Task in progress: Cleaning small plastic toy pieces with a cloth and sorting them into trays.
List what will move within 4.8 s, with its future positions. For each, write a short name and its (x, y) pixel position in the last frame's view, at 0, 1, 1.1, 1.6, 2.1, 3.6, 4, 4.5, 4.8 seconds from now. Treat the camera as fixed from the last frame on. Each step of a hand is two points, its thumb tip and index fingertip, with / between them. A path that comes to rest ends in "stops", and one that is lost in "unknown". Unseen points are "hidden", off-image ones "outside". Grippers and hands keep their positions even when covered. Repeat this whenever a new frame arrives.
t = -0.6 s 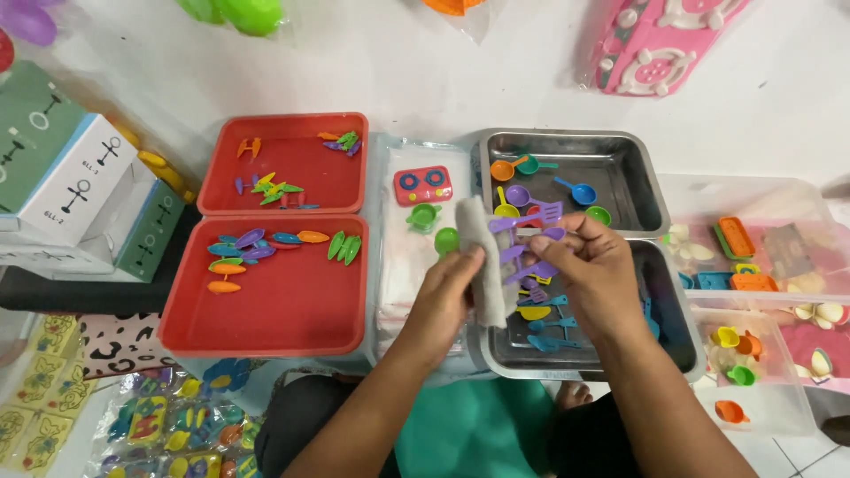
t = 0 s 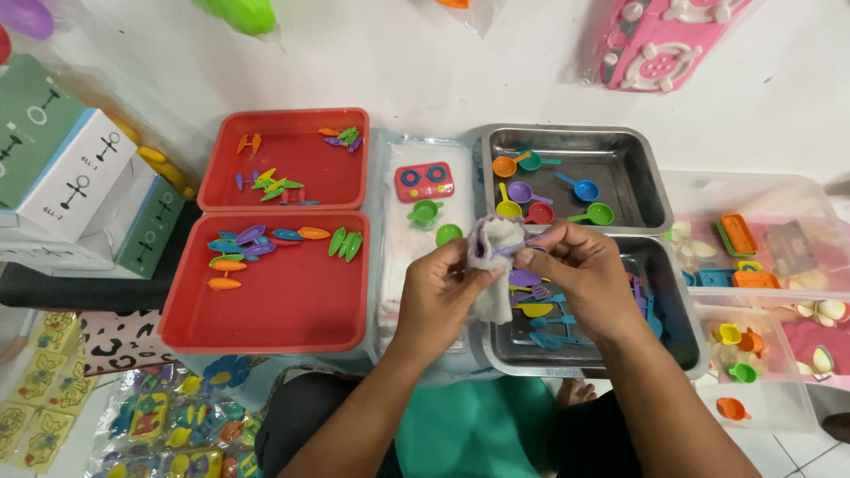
grey cloth with purple edge: (494, 263) (461, 245) (418, 228) (347, 207) (488, 242) (513, 264) (534, 243) (516, 246) (514, 238)
purple toy cutlery set: (522, 259) (511, 240) (519, 223) (394, 244) stops
small green toy vegetable piece: (279, 189) (279, 189) (279, 189) (279, 189) (279, 189) (279, 189) (279, 189) (306, 169) (327, 154)
left hand: (505, 267)/(499, 255) (450, 236)/(452, 229) (397, 227)/(414, 211) (341, 196)/(348, 197) (466, 258)/(467, 250) (439, 279)/(428, 247) (263, 181)/(258, 168) (262, 158)/(254, 154) (323, 161)/(314, 150)
right hand: (516, 256)/(524, 252) (535, 242)/(538, 229) (544, 226)/(547, 215) (458, 258)/(458, 240) (490, 250)/(506, 202) (535, 248)/(524, 242) (544, 237)/(539, 230) (524, 249)/(519, 244) (521, 233)/(522, 228)

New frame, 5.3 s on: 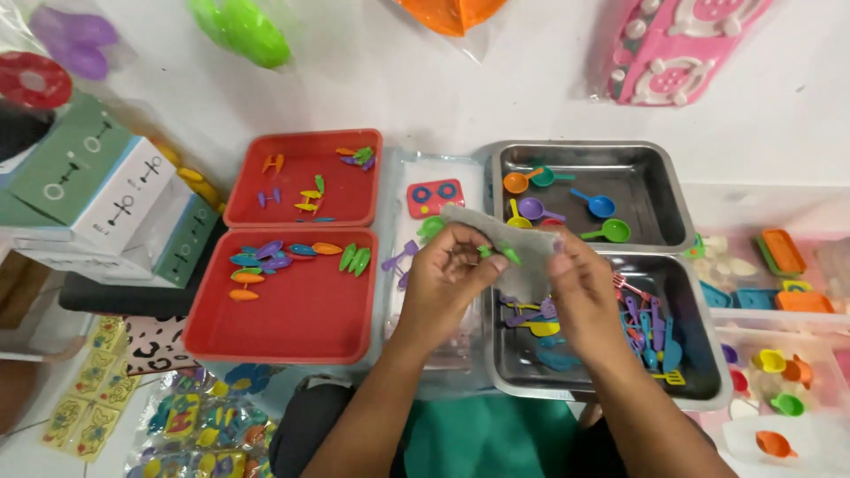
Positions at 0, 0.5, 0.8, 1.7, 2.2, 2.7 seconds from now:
grey cloth with purple edge: (521, 250) (480, 262) (486, 266) (502, 301) (504, 300) (505, 279)
small green toy vegetable piece: (497, 252) (459, 275) (462, 280) hidden hidden hidden
left hand: (502, 265)/(488, 248) (484, 282)/(471, 272) (475, 290)/(475, 273) (487, 293)/(495, 274) (482, 292)/(502, 270) (484, 296)/(495, 254)
right hand: (561, 253)/(531, 241) (566, 241)/(502, 267) (512, 288)/(507, 267) (502, 276)/(501, 296) (500, 279)/(509, 303) (501, 279)/(509, 266)

